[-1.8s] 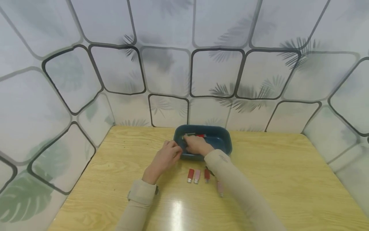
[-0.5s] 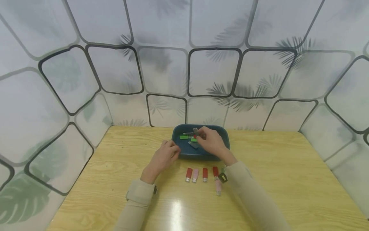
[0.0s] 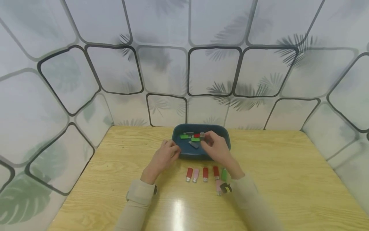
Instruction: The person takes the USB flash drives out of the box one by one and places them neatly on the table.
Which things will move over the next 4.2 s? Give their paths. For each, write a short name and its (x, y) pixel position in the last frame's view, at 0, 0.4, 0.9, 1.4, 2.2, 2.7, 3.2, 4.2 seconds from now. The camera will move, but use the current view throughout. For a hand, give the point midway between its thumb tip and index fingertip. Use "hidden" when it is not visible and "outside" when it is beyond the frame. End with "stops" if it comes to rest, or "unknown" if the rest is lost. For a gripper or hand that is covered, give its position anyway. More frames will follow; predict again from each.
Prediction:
gray USB flash drive: (203, 135) (204, 139) (212, 146) (215, 154) (213, 176) (213, 180) (213, 184) (209, 182)
right hand: (202, 140) (203, 144) (210, 150) (214, 156) (209, 178) (207, 180) (211, 176) (210, 178)

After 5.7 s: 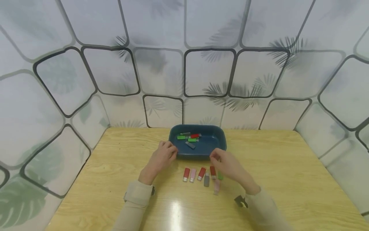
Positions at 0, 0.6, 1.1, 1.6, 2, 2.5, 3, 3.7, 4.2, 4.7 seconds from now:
right hand: (211, 159) (210, 135) (204, 137) (202, 140) (201, 138) (198, 138) (200, 139) (202, 140) (200, 138) (199, 143)

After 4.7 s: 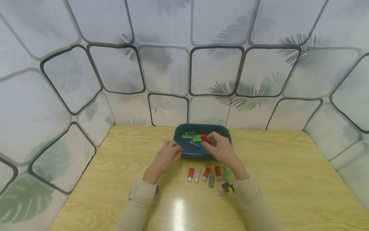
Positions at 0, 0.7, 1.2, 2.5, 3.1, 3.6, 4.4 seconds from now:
red USB flash drive: (205, 138) (205, 142) (201, 148) (186, 180) (187, 178) (187, 178) (188, 184)
right hand: (204, 143) (205, 147) (199, 151) (185, 182) (186, 181) (186, 179) (188, 184)

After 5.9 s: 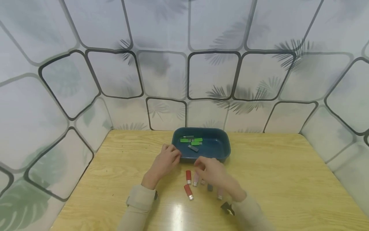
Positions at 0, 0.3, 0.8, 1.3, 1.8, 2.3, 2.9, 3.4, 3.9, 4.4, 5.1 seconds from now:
right hand: (195, 168) (201, 156) (204, 140) (204, 137) (201, 143) (202, 145) (204, 147) (199, 143) (200, 142) (201, 143) (203, 146)

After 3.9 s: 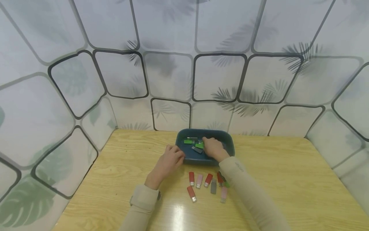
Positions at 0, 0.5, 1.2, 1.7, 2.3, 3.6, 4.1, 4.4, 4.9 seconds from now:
green USB flash drive: (202, 142) (202, 142) (203, 143) (205, 143) (208, 143) (209, 151) (206, 156) (206, 162) (205, 165)
right hand: (204, 144) (205, 145) (207, 148) (208, 146) (210, 146) (206, 152) (204, 158) (203, 163) (201, 168)

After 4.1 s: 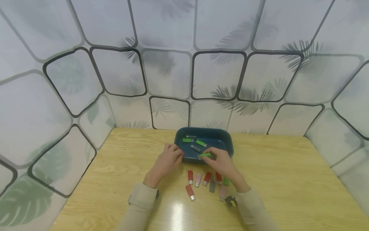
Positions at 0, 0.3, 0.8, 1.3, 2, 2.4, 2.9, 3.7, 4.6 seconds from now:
green USB flash drive: (205, 155) (205, 161) (203, 164) (203, 175) (204, 187) (206, 195) stops
right hand: (203, 157) (202, 162) (200, 167) (200, 177) (200, 190) (202, 198) (205, 196) (206, 192) (210, 179)

